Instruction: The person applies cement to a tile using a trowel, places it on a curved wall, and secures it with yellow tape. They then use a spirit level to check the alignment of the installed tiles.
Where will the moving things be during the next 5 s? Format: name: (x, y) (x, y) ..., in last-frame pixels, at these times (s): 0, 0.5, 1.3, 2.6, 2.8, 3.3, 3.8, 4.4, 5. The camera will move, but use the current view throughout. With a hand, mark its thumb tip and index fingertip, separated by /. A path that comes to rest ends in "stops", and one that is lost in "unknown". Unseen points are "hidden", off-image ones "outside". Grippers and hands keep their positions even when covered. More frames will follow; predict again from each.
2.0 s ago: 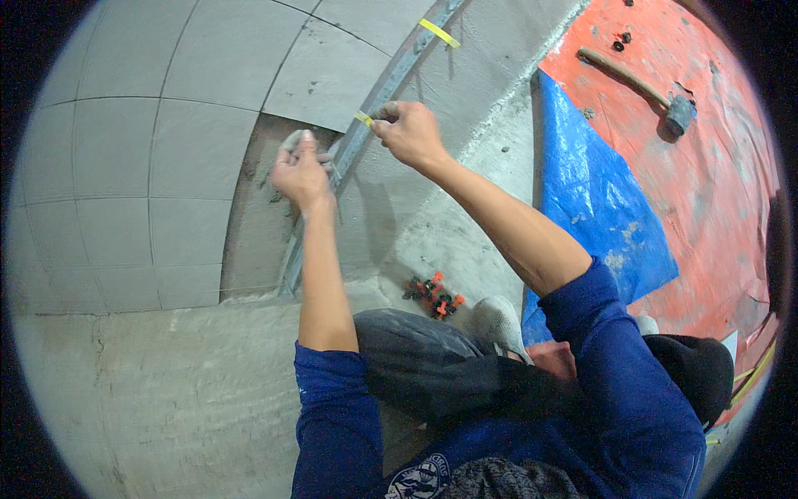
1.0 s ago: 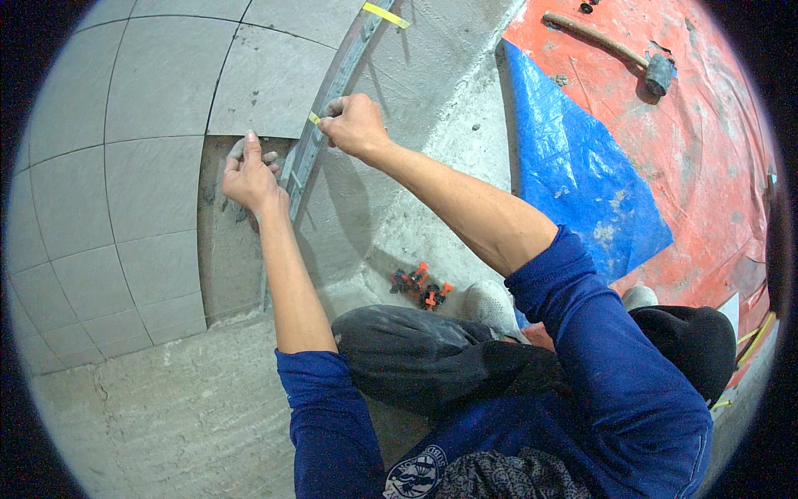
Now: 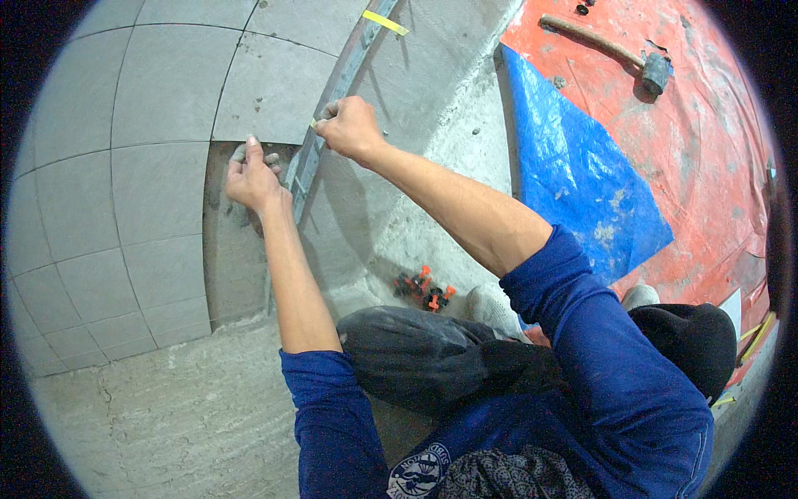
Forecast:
left hand: (253, 137)/(253, 146) (258, 130)/(255, 145) (257, 133)/(256, 145) (257, 132)/(255, 144) (253, 133)/(252, 145) (242, 137)/(252, 148) (243, 139)/(254, 148) (221, 105)/(204, 118) (222, 96)/(197, 109)
right hand: (319, 126)/(326, 128) (317, 123)/(327, 123) (318, 123)/(332, 123) (324, 110)/(338, 104) (340, 93)/(353, 85) (306, 81)/(270, 48) (278, 80)/(254, 48) outside unknown

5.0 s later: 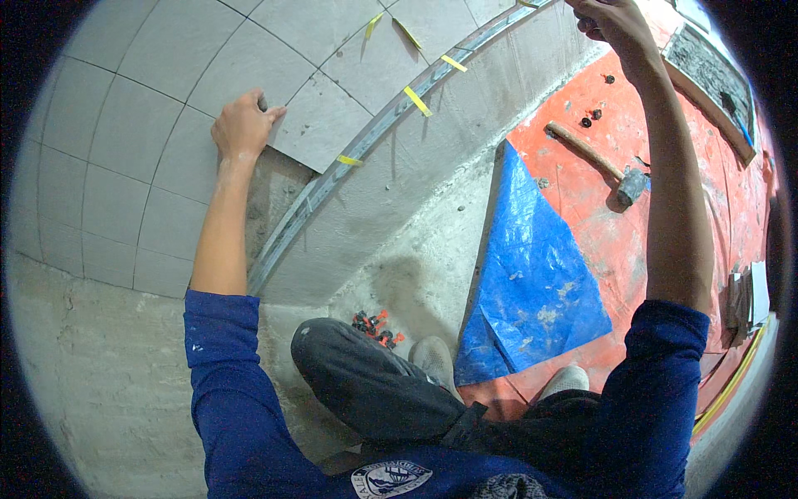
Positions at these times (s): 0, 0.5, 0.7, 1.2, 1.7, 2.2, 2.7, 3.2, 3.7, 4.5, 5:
left hand: (281, 109)/(258, 109) (281, 110)/(259, 108) (283, 112)/(262, 107) (291, 120)/(276, 131) (294, 161)/(297, 175) (296, 152)/(306, 169) (299, 150)/(308, 165) (296, 148)/(309, 167) stops
right hand: outside outside outside (458, 63)/(466, 67) (378, 129)/(382, 131) (374, 131)/(380, 125) (373, 132)/(375, 125) (379, 135)/(384, 125) stops

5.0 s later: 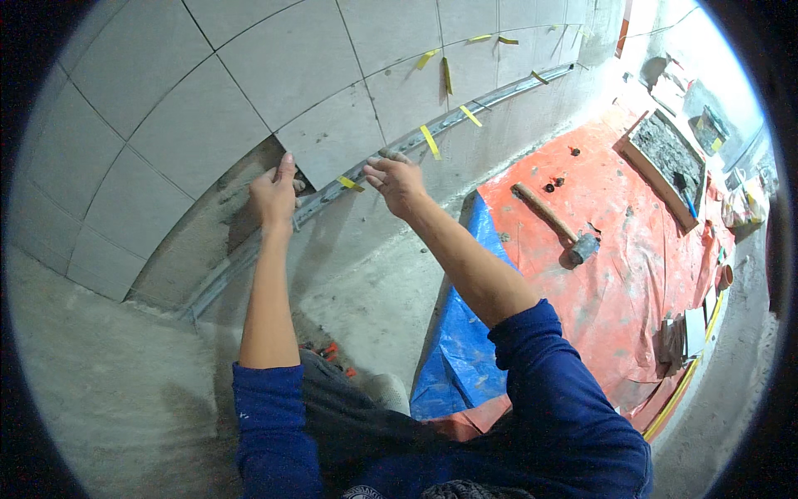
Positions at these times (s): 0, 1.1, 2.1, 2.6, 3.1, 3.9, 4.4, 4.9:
left hand: (290, 154)/(297, 178) (273, 129)/(275, 143) (270, 128)/(266, 150) (263, 129)/(264, 148) (238, 152)/(240, 166) (429, 381)/(440, 338) (389, 292)/(400, 248) (410, 303)/(410, 287)
right hand: (376, 161)/(380, 153) (375, 158)/(379, 155) (368, 162)/(371, 155) (361, 161)/(364, 158) (467, 128)/(472, 138) (732, 165)/(730, 171) (718, 166)/(716, 151) (714, 163)/(715, 153)

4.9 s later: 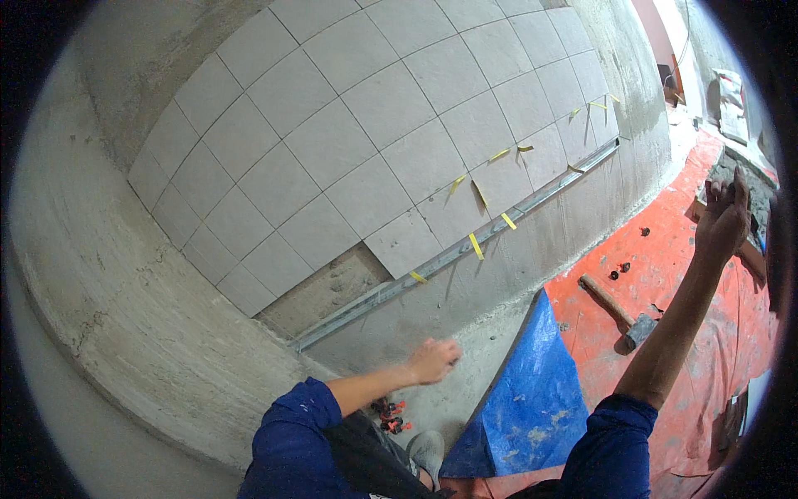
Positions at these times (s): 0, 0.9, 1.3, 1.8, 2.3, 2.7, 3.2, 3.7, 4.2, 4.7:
left hand: (454, 369)/(456, 356) (417, 289)/(428, 262) (409, 248)/(423, 222) (423, 248)/(441, 226) (445, 265)/(451, 249) (403, 214)/(395, 202) (482, 350)/(477, 344) (444, 445)/(479, 430) (432, 465)/(452, 469) (422, 475)/(442, 481)
right hand: (730, 179)/(731, 166) (752, 168)/(747, 161) (738, 160)/(740, 148) (724, 158)/(734, 140) (716, 138)/(716, 129) (726, 144)/(719, 128) (559, 186)/(558, 168) (448, 243)/(434, 209) (460, 239)/(438, 204) (448, 247)/(428, 209)

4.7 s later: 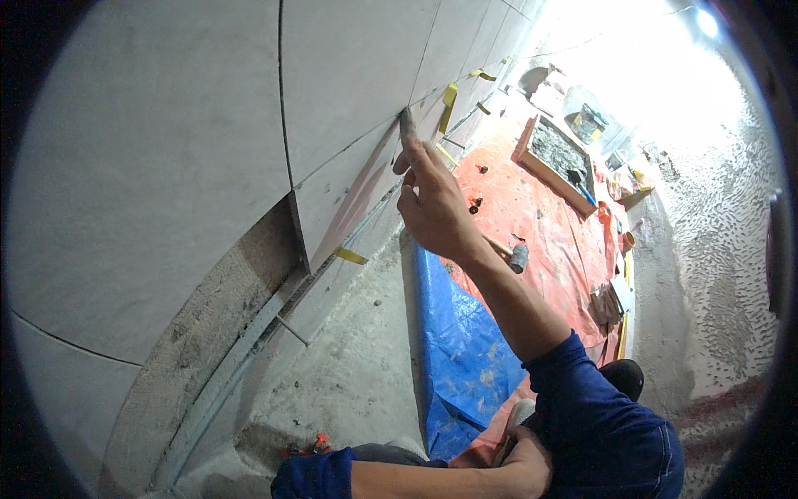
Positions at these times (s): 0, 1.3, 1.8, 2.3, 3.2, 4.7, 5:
grey tile with cement specks: (344, 187) (344, 187) (344, 187) (344, 187) (338, 181) (314, 181) (314, 182)
left hand: (519, 473)/(524, 461) (535, 415)/(536, 402) (254, 214)/(249, 228) (223, 183)/(215, 198) (264, 189)/(252, 214) (259, 176)/(245, 197) (258, 176)/(246, 198)
right hand: (410, 193)/(398, 120) (530, 174)/(542, 178) unknown

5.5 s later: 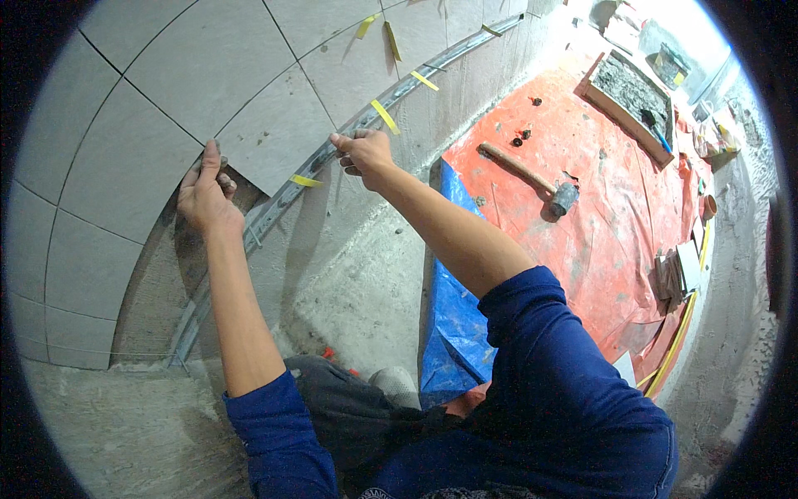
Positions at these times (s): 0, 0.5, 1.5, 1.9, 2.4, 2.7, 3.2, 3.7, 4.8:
left hand: (212, 141)/(212, 155) (211, 142)/(213, 154) (197, 146)/(197, 158) (200, 146)/(199, 158) (211, 153)/(207, 164) (262, 187)/(239, 192) (269, 190)/(244, 200) (274, 193)/(247, 201) (274, 196)/(251, 202)
right hand: (330, 140)/(339, 149) (335, 134)/(338, 143) (322, 130)/(324, 141) (322, 133)/(324, 140) (324, 133)/(327, 143) (320, 137)/(327, 145) (308, 151)/(318, 160) (304, 154)/(312, 161) (309, 146)/(321, 149)

